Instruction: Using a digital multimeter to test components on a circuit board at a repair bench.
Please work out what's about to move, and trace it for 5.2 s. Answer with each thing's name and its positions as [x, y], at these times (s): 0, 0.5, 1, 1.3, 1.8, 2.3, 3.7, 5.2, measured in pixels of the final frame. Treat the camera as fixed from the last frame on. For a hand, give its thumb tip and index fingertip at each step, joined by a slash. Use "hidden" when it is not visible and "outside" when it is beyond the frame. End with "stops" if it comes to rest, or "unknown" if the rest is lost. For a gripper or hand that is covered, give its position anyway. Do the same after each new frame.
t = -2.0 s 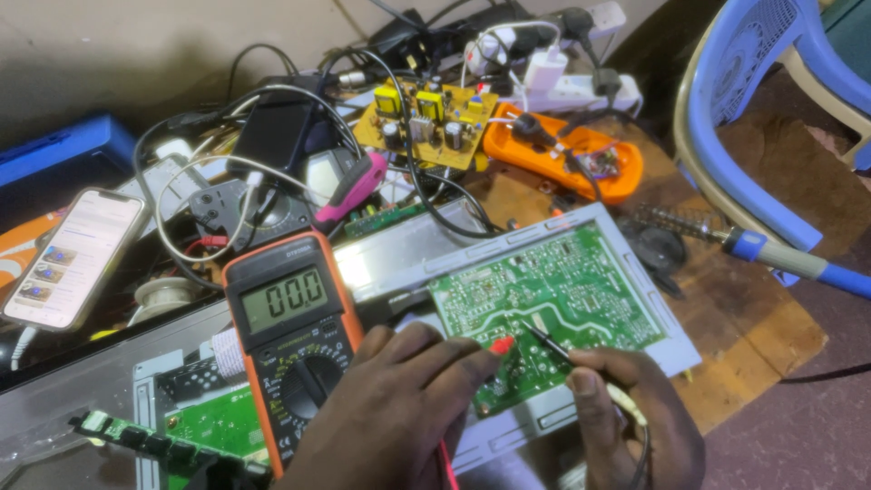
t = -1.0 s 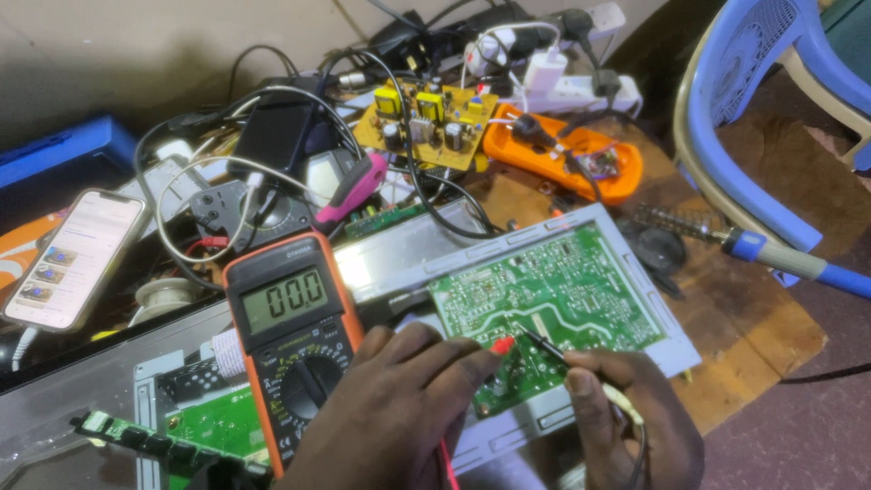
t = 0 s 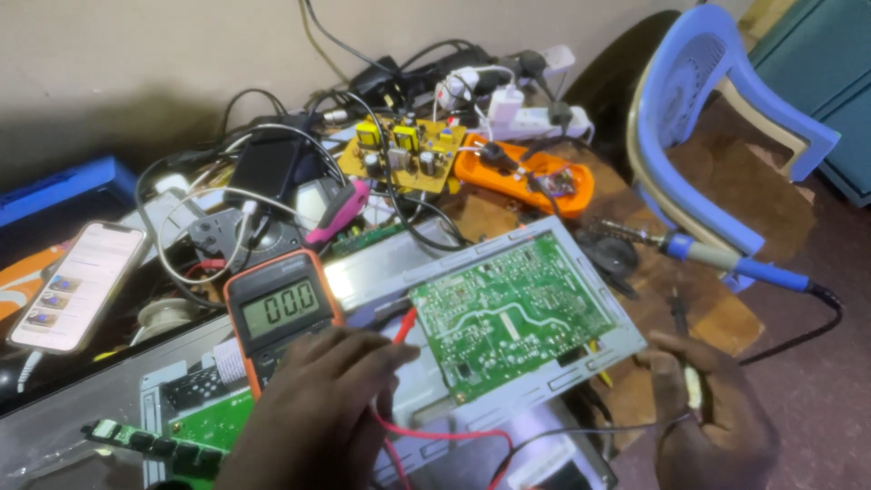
red multimeter probe: [406, 324] [416, 383] [414, 376] [457, 333] [466, 332] [467, 331] [487, 446] [413, 391]
black multimeter probe with taped end: [685, 348] [592, 376] [546, 362] [545, 365] [543, 361] [539, 363] [595, 373] hidden
left hand: [381, 396]/[421, 355] [406, 450]/[421, 406] [401, 428]/[422, 402] [427, 404]/[464, 352] [440, 396]/[466, 341] [443, 391]/[468, 342] [451, 477]/[465, 472] [381, 448]/[420, 433]
right hand: [663, 349]/[656, 341] [604, 387]/[580, 360] [548, 358]/[537, 356] [551, 367]/[542, 363] [547, 355]/[534, 360] [546, 356]/[532, 360] [637, 407]/[607, 377] [672, 320]/[651, 342]

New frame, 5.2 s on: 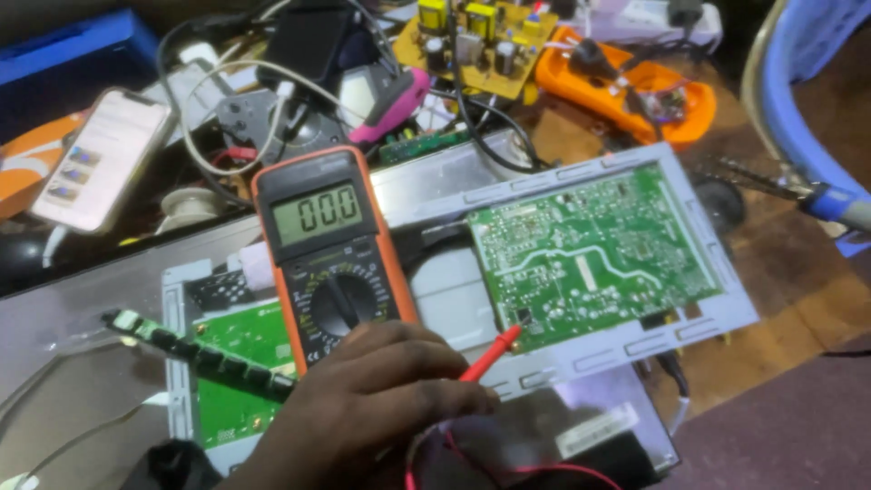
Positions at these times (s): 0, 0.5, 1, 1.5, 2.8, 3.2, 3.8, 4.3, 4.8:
red multimeter probe: [490, 355] [502, 364] [492, 312] [487, 307] [485, 310] [478, 322] [475, 325] [477, 315] [476, 282]
black multimeter probe with taped end: hidden [616, 363] [594, 350] [593, 341] [600, 346] [609, 385] [606, 381] [597, 359] [573, 325]
left hand: [448, 423]/[490, 406] [472, 455]/[500, 386] [468, 354]/[491, 327] [470, 356]/[486, 322] [465, 360]/[486, 326] [454, 342]/[473, 339] [472, 360]/[471, 350] [472, 386]/[477, 342] [454, 367]/[470, 303]
right hand: [787, 307]/[746, 327] [622, 376]/[607, 349] [594, 355]/[593, 341] [593, 346]/[591, 336] [605, 359]/[607, 343] [618, 384]/[613, 385] [616, 377]/[600, 382] [608, 361]/[592, 350] [584, 351]/[570, 320]

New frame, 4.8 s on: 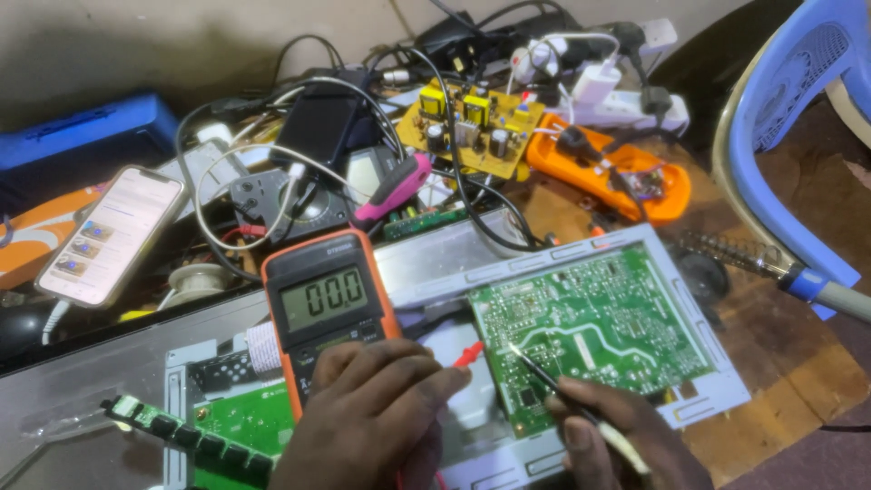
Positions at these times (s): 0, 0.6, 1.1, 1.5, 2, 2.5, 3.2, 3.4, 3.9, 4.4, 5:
black multimeter probe with taped end: [562, 393] [545, 390] stops
left hand: [450, 447]/[463, 376] [456, 424]/[464, 377] [456, 422]/[465, 377] [455, 417]/[466, 377] [457, 421]/[467, 376] [456, 422]/[467, 378] [456, 420]/[466, 374] [455, 418]/[466, 376] [458, 425]/[466, 375] [456, 419]/[465, 378] [458, 429]/[466, 376]
right hand: [574, 422]/[559, 387] [553, 425]/[535, 377] stops

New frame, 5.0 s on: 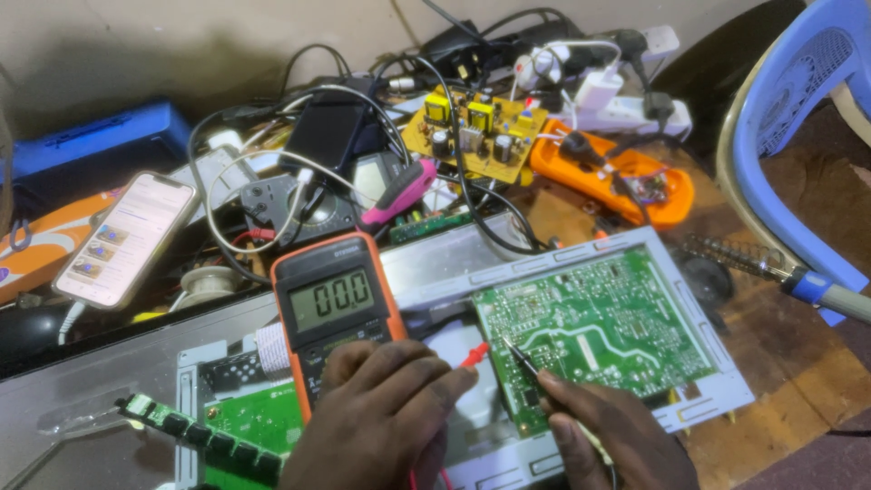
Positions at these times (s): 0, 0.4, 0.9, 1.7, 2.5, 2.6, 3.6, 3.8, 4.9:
red multimeter probe: [475, 357] [475, 356] [475, 357] [476, 356] [474, 361] [475, 362] [496, 312] [490, 314] [490, 318]
left hand: [465, 423]/[472, 373] [465, 418]/[473, 372] [463, 422]/[471, 373] [464, 421]/[472, 373] [453, 415]/[478, 379] [462, 419]/[475, 378] [479, 370]/[500, 326] [471, 358]/[491, 330] [483, 369]/[497, 326]
right hand: [559, 422]/[541, 376] [561, 427]/[543, 378] [561, 425]/[544, 378] [561, 424]/[542, 377] [559, 422]/[544, 381] [558, 422]/[545, 382] [566, 427]/[545, 379] [579, 425]/[558, 382] [571, 432]/[560, 369]

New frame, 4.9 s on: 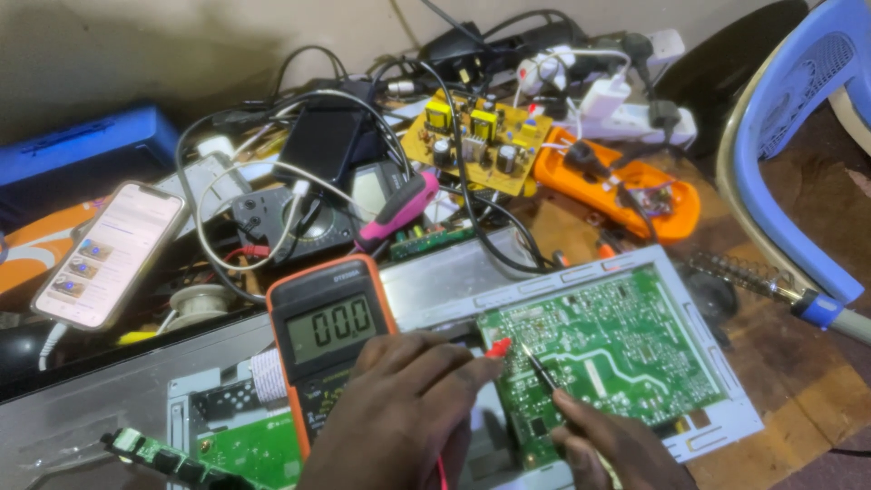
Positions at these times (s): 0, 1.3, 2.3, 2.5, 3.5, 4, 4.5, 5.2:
red multimeter probe: [498, 350] [498, 353] [497, 356] [499, 354] [484, 358] [485, 366] stops
left hand: [490, 404]/[505, 359] [491, 410]/[508, 361] [473, 395]/[500, 373] [485, 393]/[505, 366] [452, 405]/[482, 379] [458, 409]/[484, 386] stops
right hand: [576, 458]/[564, 390] [571, 455]/[558, 393] [601, 464]/[577, 408] [593, 460]/[573, 412] [592, 463]/[571, 401] [580, 457]/[557, 401] [577, 463]/[555, 406] [578, 467]/[556, 406]

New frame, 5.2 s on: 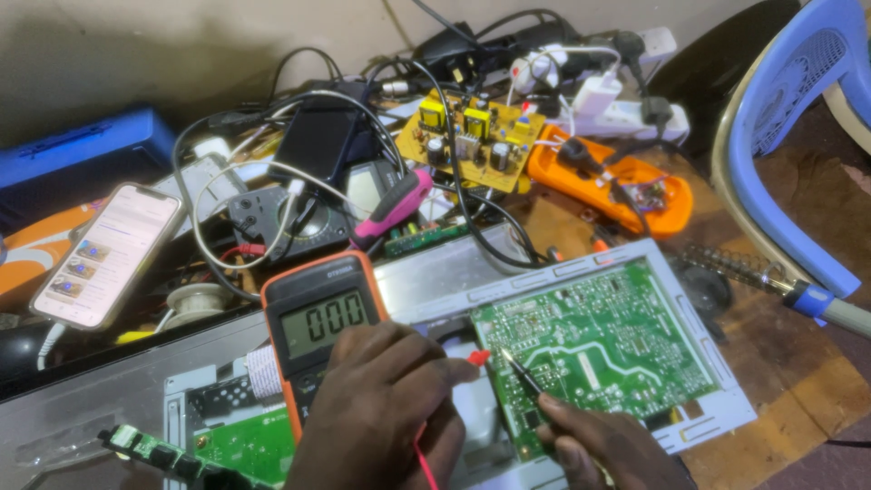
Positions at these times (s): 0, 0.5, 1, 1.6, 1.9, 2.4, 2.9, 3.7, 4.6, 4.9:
black multimeter probe with taped end: [542, 396] [542, 396] [542, 396] [535, 396] [534, 394] [533, 397] [561, 406] [562, 410] [548, 407] [546, 404]
right hand: [573, 459]/[551, 400] [573, 454]/[551, 399] [572, 458]/[551, 401] [557, 453]/[539, 394] [556, 454]/[538, 395] [553, 455]/[537, 395] [583, 456]/[566, 407] [585, 457]/[561, 413] [571, 456]/[548, 404] [568, 449]/[547, 403]

